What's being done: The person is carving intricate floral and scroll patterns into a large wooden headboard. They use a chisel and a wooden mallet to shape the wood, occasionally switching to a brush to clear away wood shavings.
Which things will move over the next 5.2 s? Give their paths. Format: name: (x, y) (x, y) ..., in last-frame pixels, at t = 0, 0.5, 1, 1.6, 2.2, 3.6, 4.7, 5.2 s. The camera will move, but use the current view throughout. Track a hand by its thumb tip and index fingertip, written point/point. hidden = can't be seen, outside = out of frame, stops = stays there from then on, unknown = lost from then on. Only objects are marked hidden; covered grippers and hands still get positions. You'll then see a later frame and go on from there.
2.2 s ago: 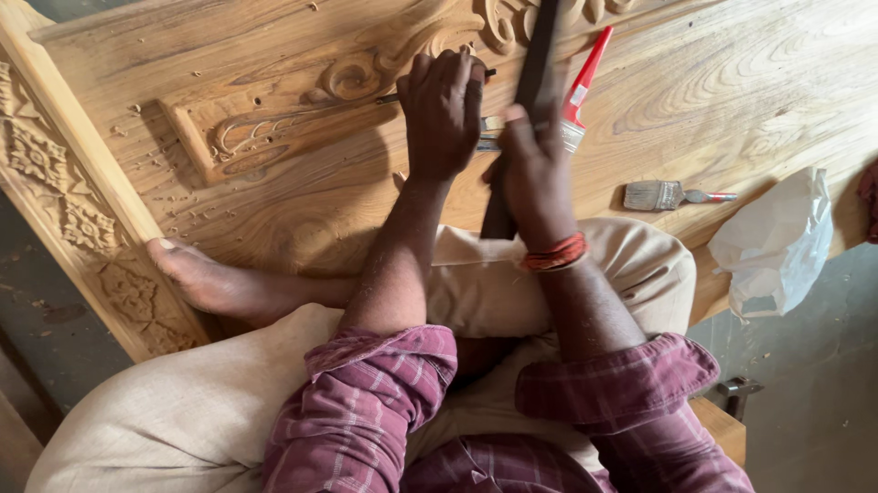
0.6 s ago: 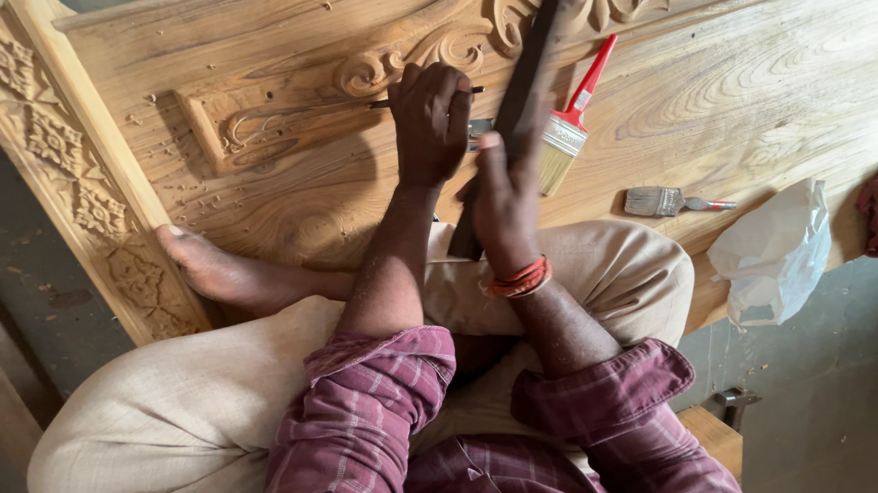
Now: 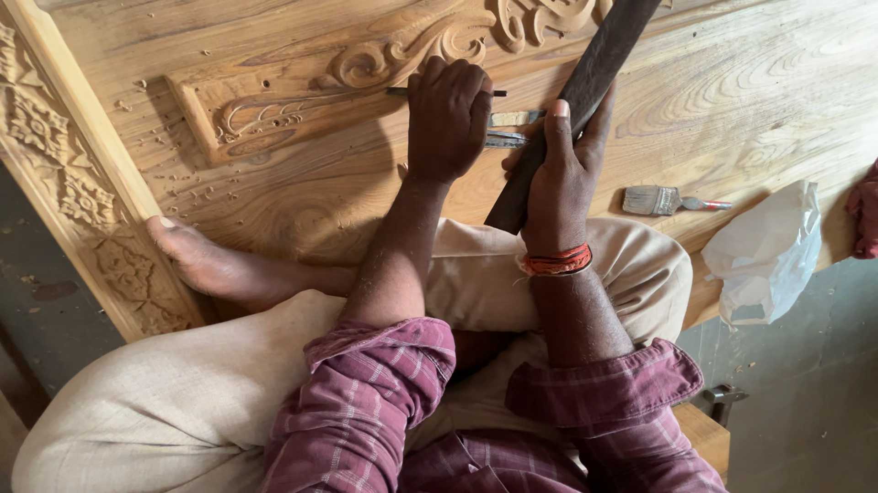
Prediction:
dark wooden bar mallet: (572, 107) (555, 108) (554, 103) (521, 120) (685, 210) (628, 157) stops
long thin metal chisel: (446, 92) (442, 83) (423, 81) (366, 90) (388, 172) (368, 171) stops
flat steel chisel: (503, 142) (503, 142) (503, 142) (503, 142) (503, 142) (323, 94) (304, 71) (312, 60)
left hand: (488, 79)/(479, 94) (487, 71)/(477, 81) (462, 63)/(456, 78) (405, 61)/(403, 69) (441, 159)/(425, 155) (403, 268)/(386, 261) (386, 303)/(379, 302) (382, 300)/(378, 300)
right hand: (559, 105)/(608, 69) (541, 101)/(589, 64) (536, 101)/(589, 61) (512, 139)/(536, 89) (678, 256)/(677, 248) (285, 91)/(281, 95) (269, 72)/(270, 74) (281, 52)/(286, 57)

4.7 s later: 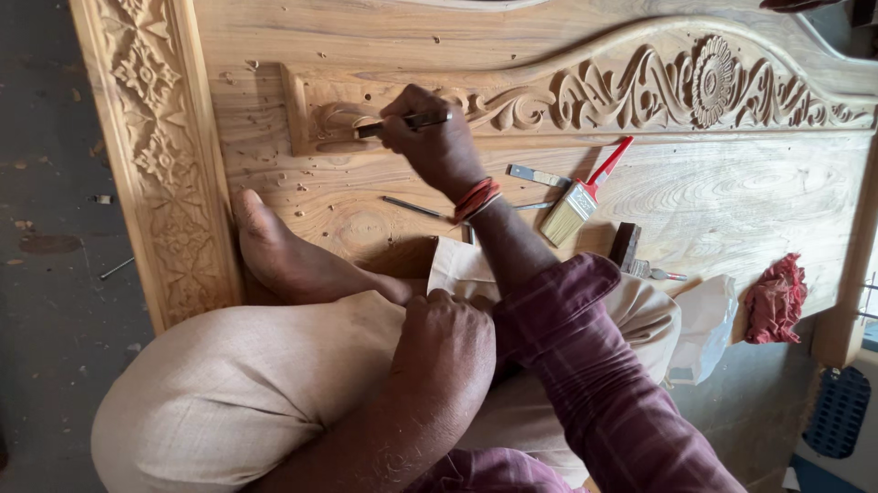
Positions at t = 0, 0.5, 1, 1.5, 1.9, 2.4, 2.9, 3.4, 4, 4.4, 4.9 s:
flat steel chisel: (405, 125) (408, 116) (468, 117) (498, 112) (498, 110) (501, 110) (506, 111) (529, 105) (510, 129) (483, 129) (439, 153)
left hand: (467, 341)/(456, 339) (467, 337)/(458, 337) (467, 337)/(456, 336) (467, 339)/(460, 331) (466, 339)/(462, 328) (466, 344)/(464, 331) (467, 346)/(465, 333) (469, 344)/(467, 337) (468, 352)/(463, 348) (474, 353)/(468, 348) (476, 353)/(474, 343)
right hand: (390, 120)/(390, 122) (400, 106)/(399, 111) (448, 104)/(450, 115) (476, 105)/(480, 118) (480, 107)/(484, 113) (486, 112)/(489, 116) (494, 115)/(497, 116) (516, 104)/(517, 105) (498, 125)/(499, 129) (476, 128)/(473, 124) (450, 149)/(440, 136)

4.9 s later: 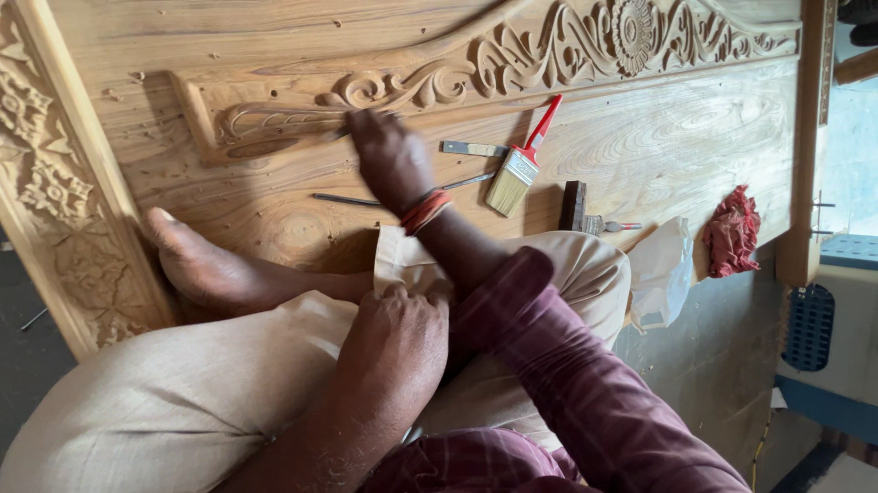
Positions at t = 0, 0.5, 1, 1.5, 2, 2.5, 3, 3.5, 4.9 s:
flat steel chisel: (359, 126) (339, 125) (285, 105) (283, 86) (260, 65) (220, 131) (490, 191) (454, 202) (454, 202)
red-handled paintbrush: (524, 156) (524, 156) (524, 156) (524, 156) (524, 156) (524, 156) (524, 156) (524, 156) (305, 95)
left hand: (427, 324)/(425, 314) (428, 323)/(421, 324) (426, 335)/(415, 342) (428, 324)/(417, 337) (455, 271)/(448, 267) (448, 276)/(447, 270) (403, 310)/(399, 286) (390, 303)/(388, 279) (392, 292)/(392, 290)
right hand: (375, 122)/(363, 110) (353, 127)/(343, 118) (281, 107)/(276, 103) (287, 97)/(287, 93) (243, 90)/(237, 72) (228, 130)/(229, 133) (481, 209)/(481, 193) (538, 149)/(563, 139) (303, 99)/(314, 93)

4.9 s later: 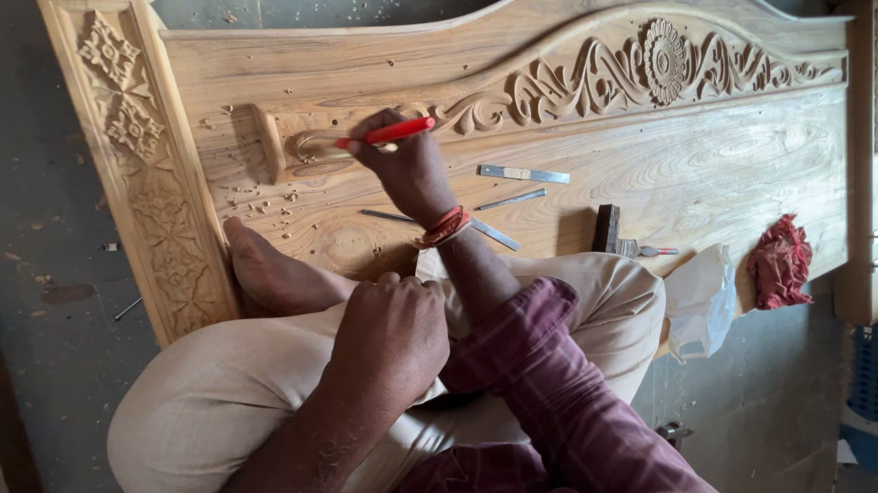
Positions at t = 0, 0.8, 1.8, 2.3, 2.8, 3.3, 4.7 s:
long thin metal chisel: (392, 216) (392, 216) (392, 216) (392, 216) (392, 216) (392, 216) (402, 185)
red-handled paintbrush: (359, 141) (377, 126) (438, 108) (337, 76) (323, 104) (414, 134) (554, 221)
left hand: (427, 313)/(427, 311) (431, 325)/(427, 331) (424, 329)/(424, 333) (432, 335)/(425, 337) (431, 335)/(423, 341) (429, 342)/(424, 348) (431, 185)/(422, 184)
right hand: (358, 145)/(367, 139) (361, 140)/(367, 130) (425, 118)/(427, 105) (323, 88)/(325, 77) (325, 102)/(318, 82) (431, 132)/(417, 126) (616, 307)/(608, 295)

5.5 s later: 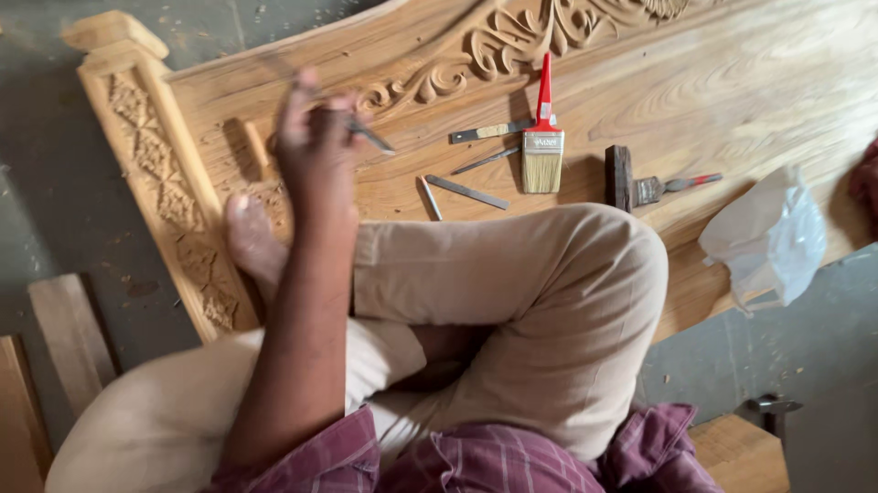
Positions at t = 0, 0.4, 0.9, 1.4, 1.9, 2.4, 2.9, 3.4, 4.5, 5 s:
dark wooden bar mallet: (619, 179) (619, 179) (640, 246) (590, 316) (492, 190) (477, 188) (473, 192) (444, 194) (431, 191) (409, 193)
long thin metal chisel: (336, 112) (551, 123) (388, 121) (401, 139) (402, 144) (410, 141) (413, 145) (407, 141) hidden hidden
left hand: (347, 96)/(330, 72) (542, 126)/(565, 114) (386, 130)/(392, 116) (401, 148)/(411, 129) (401, 155)/(411, 145) (403, 147)/(413, 145) (401, 144)/(411, 145) (396, 147)/(409, 143) unknown
right hand: (668, 280)/(662, 271) (666, 269)/(660, 261) (656, 268)/(648, 260) (680, 331)/(692, 324) (482, 273)/(502, 256) (478, 268)/(497, 255) (479, 270)/(499, 254) (436, 250)/(471, 210) (425, 236)/(461, 204) (416, 237)/(448, 203)

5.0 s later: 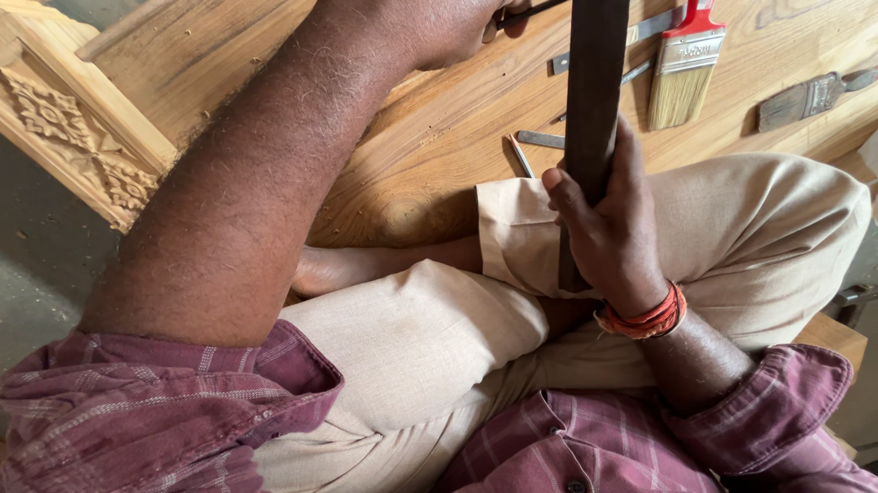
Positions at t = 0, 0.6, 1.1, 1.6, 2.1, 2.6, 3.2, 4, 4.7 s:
dark wooden bar mallet: (590, 123) (633, 111) (590, 110) (628, 108) (584, 104) (607, 108) (586, 109) stops
long thin metal chisel: hidden (517, 11) (508, 20) (511, 16) (499, 27) (497, 33) (491, 44) (483, 46) (474, 47)
right hand: (556, 170)/(600, 108) (571, 163)/(627, 100) (557, 170)/(605, 100) (574, 162)/(631, 91) (562, 164)/(619, 96) (562, 170)/(612, 104) (559, 175)/(609, 104) (562, 181)/(619, 115) (546, 189)/(603, 118)

